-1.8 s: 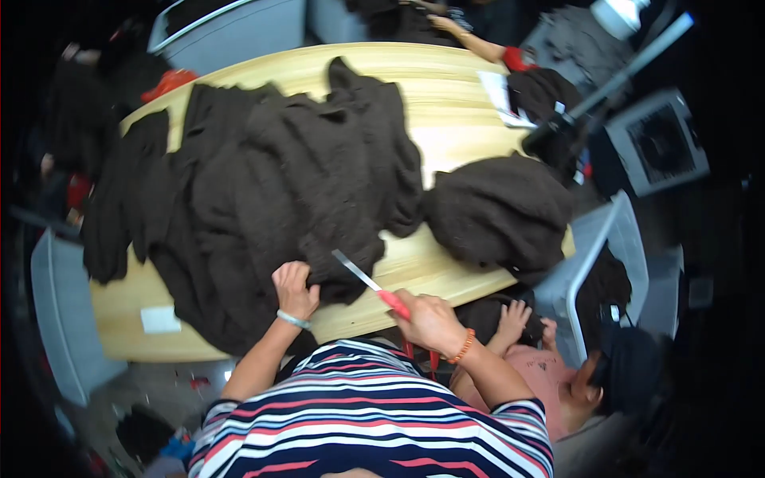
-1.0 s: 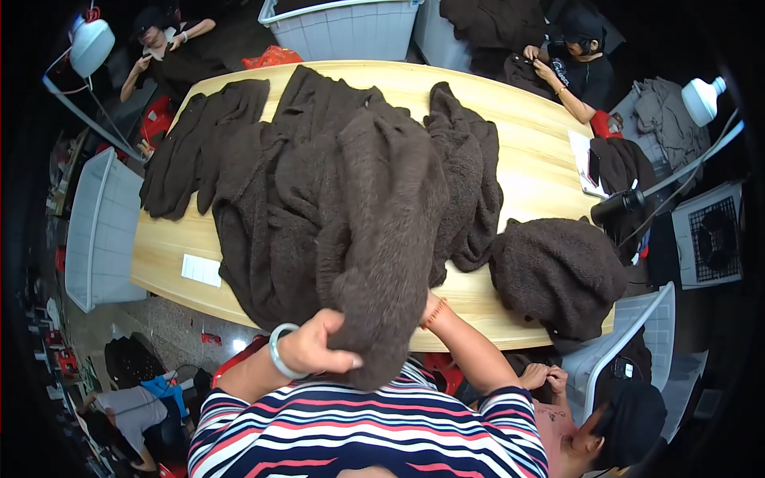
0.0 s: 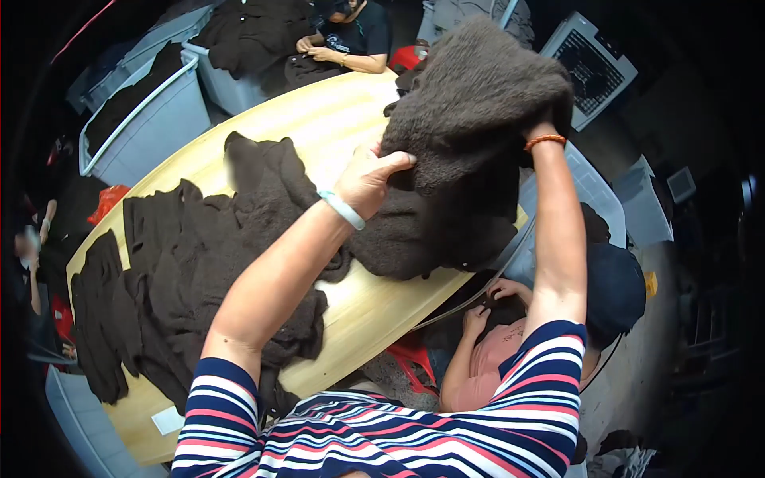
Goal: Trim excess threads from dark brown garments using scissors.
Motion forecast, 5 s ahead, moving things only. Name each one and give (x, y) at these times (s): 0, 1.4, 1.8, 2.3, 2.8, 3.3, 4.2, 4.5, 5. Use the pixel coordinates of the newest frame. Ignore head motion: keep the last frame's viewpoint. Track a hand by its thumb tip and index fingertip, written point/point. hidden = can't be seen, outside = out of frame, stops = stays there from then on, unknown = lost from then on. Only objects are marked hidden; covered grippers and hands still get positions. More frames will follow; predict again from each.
red-handled tool with a long metal tip: hidden (397, 275) (350, 276) (321, 283) (379, 279) (412, 294) (290, 277) (323, 275) (354, 288)
dark brown knit cardigan: (466, 137) (406, 194) stops
dark brown knit cardigan: (275, 185) (268, 182) (215, 273) (229, 247) (273, 234) (282, 221) (216, 288) (228, 284) (235, 271)
left hand: (413, 159)/(419, 136) (260, 208)/(251, 191) (216, 368)/(197, 349) (254, 262)/(241, 235) (337, 257)/(321, 225) (324, 215)/(306, 196) (238, 340)/(203, 318) (319, 330)/(292, 291) (279, 299)/(265, 283)
right hand: (496, 133)/(491, 125) (395, 297)/(397, 270) (354, 293)/(353, 274) (327, 303)/(331, 290) (374, 300)/(382, 288) (404, 312)/(409, 300) (299, 295)/(300, 283) (328, 294)/(330, 282) (357, 306)/(360, 294)

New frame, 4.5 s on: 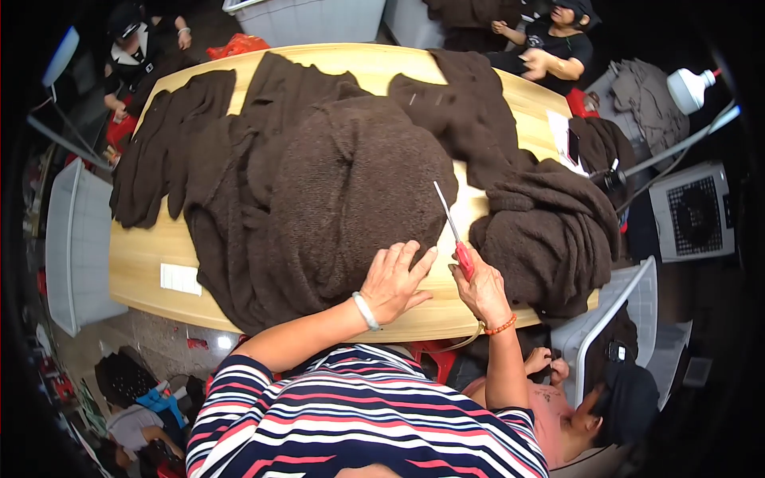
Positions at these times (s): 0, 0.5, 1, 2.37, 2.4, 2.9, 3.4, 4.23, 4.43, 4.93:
red-handled tool with a long metal tip: (460, 247) (473, 274) (415, 307) (428, 310) (424, 316) (410, 319) (424, 303) (427, 122) (443, 167) (419, 211)
dark brown knit cardigan: (365, 197) (363, 187) (362, 190) (362, 197) (362, 198) (360, 197) (351, 214) (289, 182) (277, 155) (283, 159)
left hand: (422, 292)/(431, 245) (389, 238)/(387, 216) (370, 213)/(369, 207) (344, 239)/(351, 244) (340, 235)/(349, 239) (347, 250)/(355, 253) (402, 310)/(405, 309) (179, 173)/(195, 152) (175, 207)/(183, 202) (283, 157)/(263, 145)
right hand: (454, 267)/(461, 257) (466, 291)/(473, 283) (426, 325)/(435, 318) (434, 329)/(441, 321) (430, 334)/(437, 326) (423, 334)/(428, 325) (417, 329)/(414, 290) (407, 158)/(403, 141) (431, 193)/(429, 181) (419, 232)/(418, 219)

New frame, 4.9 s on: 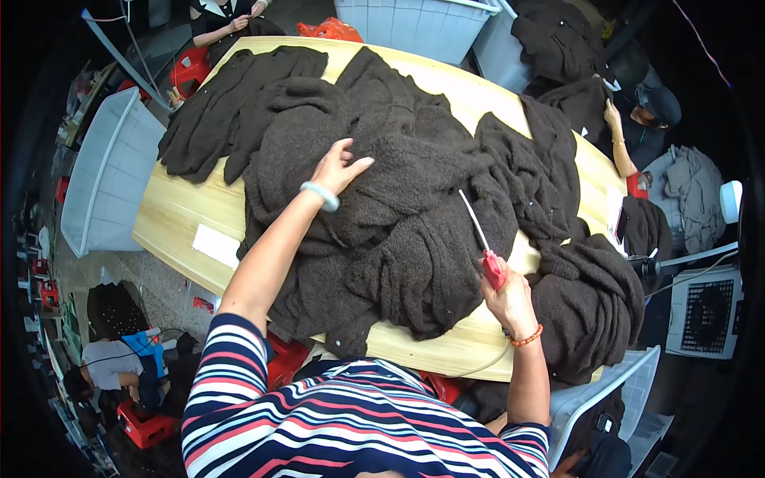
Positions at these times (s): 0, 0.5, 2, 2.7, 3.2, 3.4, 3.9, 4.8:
red-handled tool with a long metal tip: (490, 257) (504, 285) (471, 307) (468, 319) (459, 318) (448, 320) (457, 297) (422, 343)
dark brown knit cardigan: (365, 161) (408, 174) (390, 185) (401, 191) (382, 192) (385, 188) (400, 191) (379, 208)
left hand: (369, 161)/(348, 141) (395, 277)/(403, 267) (420, 253)/(425, 237) (383, 273)/(395, 266) (413, 253)/(415, 248) (410, 258)/(412, 253) (425, 229)/(425, 228) (366, 304)/(378, 285)
right hand: (484, 277)/(486, 264) (499, 300)/(503, 289) (468, 328)/(478, 320) (464, 337)/(474, 330) (460, 336)/(469, 333) (455, 337)/(464, 336) (464, 318)/(470, 318) (432, 359)/(439, 354)

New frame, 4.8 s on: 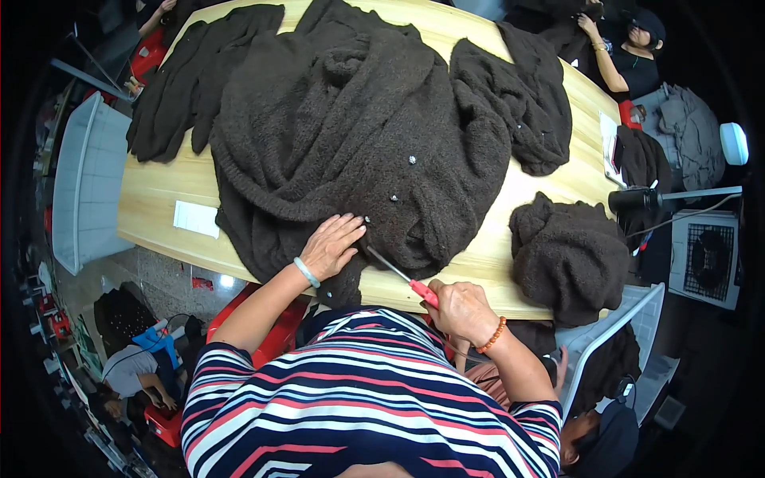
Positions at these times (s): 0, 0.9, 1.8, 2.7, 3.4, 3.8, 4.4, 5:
red-handled tool with a long metal tip: (416, 286) (459, 266) hidden hidden (537, 311) (506, 308) (509, 257) (487, 250)
dark brown knit cardigan: (347, 143) (322, 133) (360, 151) (646, 255) (579, 248) stops
dark brown knit cardigan: (472, 161) (472, 161) (472, 161) (472, 161) (472, 161) (472, 161) (426, 147) (397, 144)
left hand: (353, 251)/(363, 228) (280, 167)/(240, 151) (323, 361)/(335, 344) (658, 289)/(668, 279) (517, 248)/(512, 245) (500, 247)/(506, 232) (336, 132)/(337, 114) (386, 232)/(387, 184)
right hand: (428, 302)/(435, 295) (453, 283)/(462, 277) (373, 238)/(368, 213) (686, 253)/(697, 238) (527, 323)/(535, 317) (498, 321)/(505, 309) (499, 274)/(505, 263) (481, 266)/(488, 258)

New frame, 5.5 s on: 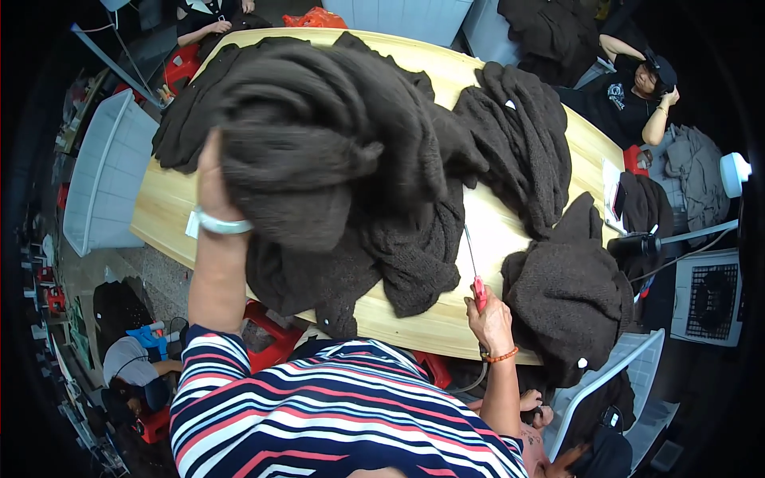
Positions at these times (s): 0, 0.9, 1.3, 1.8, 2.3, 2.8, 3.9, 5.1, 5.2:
red-handled tool with a long metal tip: (478, 283) (466, 280) (461, 274) (413, 273) (372, 270) (370, 257) (334, 255) (464, 164) (471, 171)
left hand: (222, 123)/(266, 105) (310, 76)/(323, 58) (332, 206)/(302, 166) (284, 205)/(289, 193) (295, 207)/(300, 199) (302, 177)/(300, 172) (284, 180)/(284, 181) (392, 184)/(400, 172) (394, 187)/(401, 184)
right hand: (468, 299)/(476, 291) (458, 295)/(464, 286) (452, 291)/(460, 276) (412, 290)/(415, 271) (379, 293)/(384, 277) (376, 274)/(377, 256) (345, 269)/(349, 253) (453, 183)/(461, 162) (459, 190)/(468, 170)

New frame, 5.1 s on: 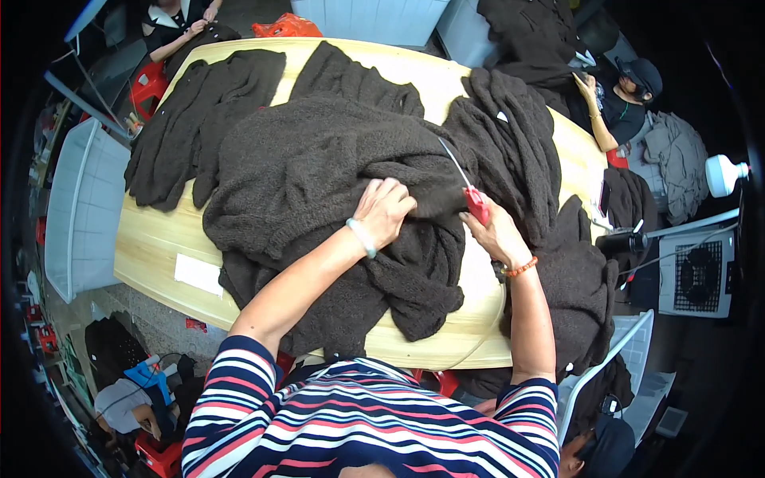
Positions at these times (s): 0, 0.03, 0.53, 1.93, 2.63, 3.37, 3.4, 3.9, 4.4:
red-handled tool with a long metal tip: (472, 194) (479, 200) (442, 251) (441, 303) (413, 317) (409, 324) (409, 324) (434, 315) (432, 316)
dark brown knit cardigan: (347, 185) (351, 185) (350, 214) (343, 201) (338, 202) (341, 202) (341, 202) (335, 203) (334, 202)
left hand: (401, 218)/(409, 206) (404, 222)/(412, 219) (292, 290)/(290, 296) (381, 271)/(388, 250) (311, 275)/(294, 260) (319, 271)/(322, 267) (319, 272)/(324, 269) (375, 248)/(382, 246) (373, 263)/(380, 265)
right hand: (463, 215)/(469, 191) (469, 221)/(475, 198) (445, 273)/(444, 250) (451, 321)/(449, 301) (424, 333)/(418, 314) (425, 340)/(419, 323) (424, 339)/(419, 322) (441, 330)/(439, 313) (441, 334)/(442, 318)

